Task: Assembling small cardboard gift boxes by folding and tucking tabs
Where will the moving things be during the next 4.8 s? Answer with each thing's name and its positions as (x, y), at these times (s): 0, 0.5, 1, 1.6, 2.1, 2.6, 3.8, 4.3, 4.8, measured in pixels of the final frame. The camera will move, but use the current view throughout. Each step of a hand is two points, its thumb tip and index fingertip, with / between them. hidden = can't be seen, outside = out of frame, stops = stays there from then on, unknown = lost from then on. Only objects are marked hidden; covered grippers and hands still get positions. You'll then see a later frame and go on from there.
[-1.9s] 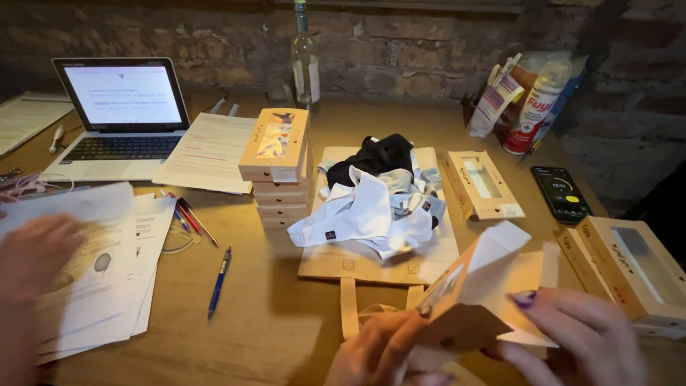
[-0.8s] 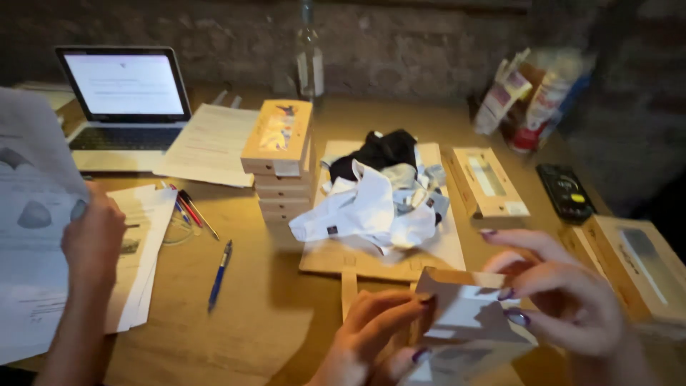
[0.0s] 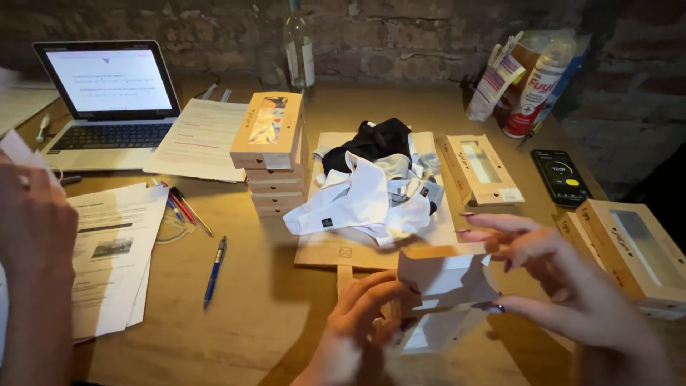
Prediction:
kraft cardboard window box: (445, 300) (448, 293) (438, 307) (425, 316) (435, 310) (442, 296) (548, 237) outside (667, 252)
left hand: (406, 316)/(408, 289) (400, 312)/(405, 286) (392, 305)/(376, 278) (398, 306)/(402, 291) (398, 306)/(400, 303) (406, 318)/(392, 264) (379, 299)/(386, 283) (389, 313)/(400, 306) (396, 318)/(401, 309)
right hand: (500, 298)/(502, 271) (494, 297)/(477, 289) (497, 299)/(508, 295) (492, 305)/(464, 302) (490, 311)/(489, 315) (482, 309)/(479, 299) (584, 234)/(573, 219) outside (605, 269)/(641, 239)

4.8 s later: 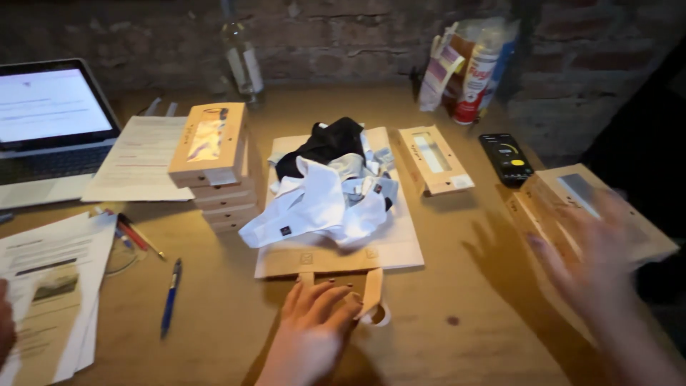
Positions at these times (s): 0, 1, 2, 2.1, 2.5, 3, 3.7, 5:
kraft cardboard window box: (434, 161) (441, 148) (423, 325) (405, 310) (382, 292) (383, 283) (391, 300) (388, 310)
left hand: (353, 315)/(357, 305) (352, 326)/(366, 313) (372, 358)/(364, 316) (368, 352)/(355, 306) (355, 340)/(334, 309) (361, 343)/(331, 289) (356, 339)/(336, 298) (353, 339)/(341, 300)
right hand: (538, 240)/(564, 209) (519, 167)/(520, 174) (471, 272)/(476, 237) (505, 269)/(495, 258) (465, 304)/(448, 268) (448, 299)/(429, 281) (465, 274)/(441, 260) (471, 284)/(441, 276)

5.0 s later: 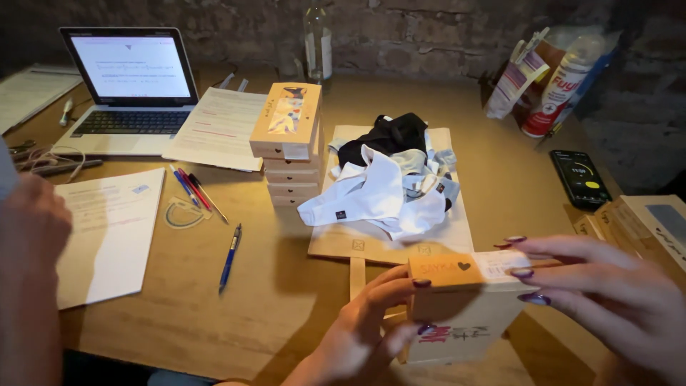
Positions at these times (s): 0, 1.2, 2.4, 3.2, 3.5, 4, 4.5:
kraft cardboard window box: (463, 302) (485, 313) (469, 307) (468, 305) (465, 304) (459, 307) (457, 307)
left hand: (419, 324)/(416, 283) (420, 348)/(426, 305) (427, 326)/(425, 284) (432, 326)/(428, 296) (428, 325)/(427, 295) (426, 324)/(400, 279) (421, 315)/(424, 284)
right hand: (553, 293)/(522, 279) (624, 292)/(585, 228) (517, 339)/(503, 294) (531, 319)/(506, 302) (523, 317)/(496, 306) (532, 299)/(503, 283) (529, 313)/(497, 301)

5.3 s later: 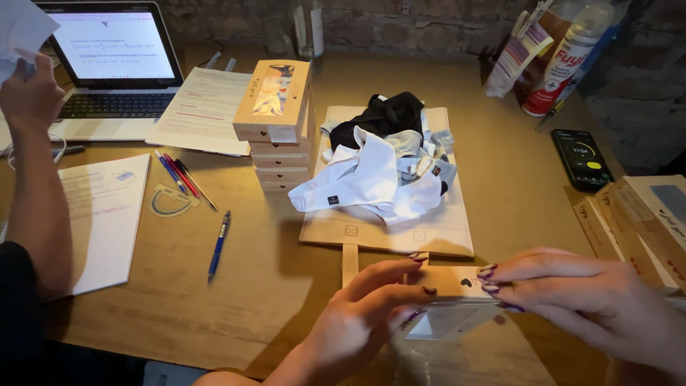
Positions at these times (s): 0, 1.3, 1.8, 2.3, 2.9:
kraft cardboard window box: (452, 301) (418, 258) (423, 252) (510, 140) (504, 139)
left hand: (413, 306)/(427, 297) (346, 258)/(345, 216) (346, 253)/(324, 208) (339, 248)/(339, 226) (356, 254)/(358, 243)
right hand: (528, 306)/(492, 295) (496, 305)/(468, 242) (500, 267)/(477, 228) (544, 157)/(537, 161) (562, 191)/(585, 157)

